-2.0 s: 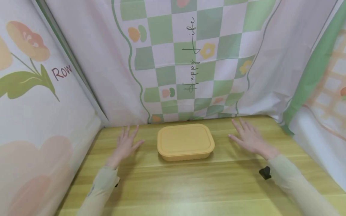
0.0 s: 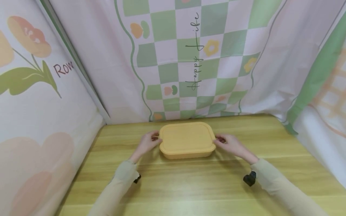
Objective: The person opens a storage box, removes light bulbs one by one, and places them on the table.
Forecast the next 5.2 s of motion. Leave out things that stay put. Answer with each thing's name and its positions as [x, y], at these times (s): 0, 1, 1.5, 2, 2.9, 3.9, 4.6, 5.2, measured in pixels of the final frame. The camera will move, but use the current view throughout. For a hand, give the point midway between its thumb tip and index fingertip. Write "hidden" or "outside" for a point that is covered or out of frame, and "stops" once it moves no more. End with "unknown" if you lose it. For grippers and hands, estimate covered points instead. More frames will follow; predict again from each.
yellow plastic box lid: [187, 137] [187, 137] [187, 136] [187, 135] [178, 135] [147, 139] [132, 142] [124, 147]
left hand: [168, 136] [169, 136] [168, 137] [170, 137] [159, 133] [128, 137] [113, 141] [105, 150]
right hand: [221, 139] [220, 140] [220, 137] [221, 136] [211, 138] [181, 141] [165, 147] [156, 155]

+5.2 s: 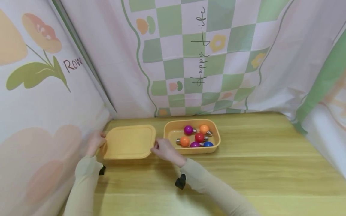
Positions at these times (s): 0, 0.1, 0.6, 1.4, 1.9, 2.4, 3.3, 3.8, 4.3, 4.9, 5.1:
left hand: [111, 144] [111, 145] [113, 146] [115, 144] [115, 144] [115, 146] [135, 128] [151, 128] [164, 130] [173, 133] [174, 132]
right hand: [160, 150] [160, 151] [160, 155] [160, 156] [159, 156] [158, 157] [162, 152] [172, 145] [191, 137] [206, 134] [208, 134]

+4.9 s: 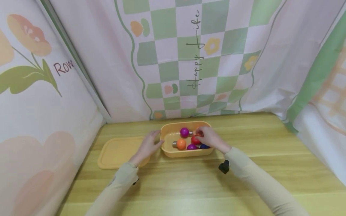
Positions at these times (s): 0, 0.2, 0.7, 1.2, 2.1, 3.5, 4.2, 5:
red light bulb: [195, 140] [195, 140] [196, 140] [196, 140] [195, 139] [204, 125] [215, 123] [224, 128]
right hand: [203, 136] [204, 136] [204, 137] [203, 138] [201, 139] [211, 126] [221, 124] [230, 130]

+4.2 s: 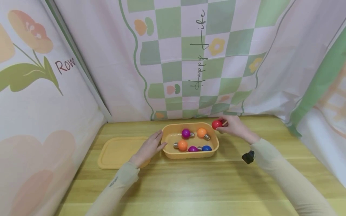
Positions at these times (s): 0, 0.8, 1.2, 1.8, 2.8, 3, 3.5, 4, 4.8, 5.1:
red light bulb: [217, 125] [227, 131] [228, 134] [227, 136] [227, 137] [227, 138] [226, 138] stops
right hand: [224, 126] [233, 132] [234, 134] [235, 137] [236, 136] [236, 136] [235, 137] [235, 136] [236, 138] [236, 141]

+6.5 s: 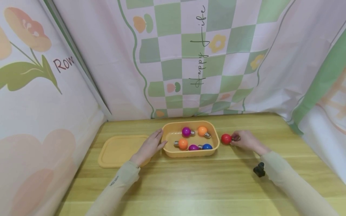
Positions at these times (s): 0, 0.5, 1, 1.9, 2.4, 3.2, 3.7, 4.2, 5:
right hand: [238, 142] [239, 143] [239, 142] [240, 137] [230, 128] [210, 125] [208, 129] [209, 131] [210, 135]

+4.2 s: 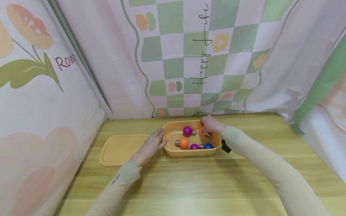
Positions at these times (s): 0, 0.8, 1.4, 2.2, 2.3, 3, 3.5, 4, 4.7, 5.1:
orange light bulb: [203, 131] [202, 135] [202, 134] [211, 123] [212, 124] [226, 124] [235, 127] [239, 131] [239, 135] [239, 135]
right hand: [211, 131] [211, 135] [211, 135] [218, 125] [219, 125] [232, 125] [242, 128] [246, 132] [247, 135] [246, 135]

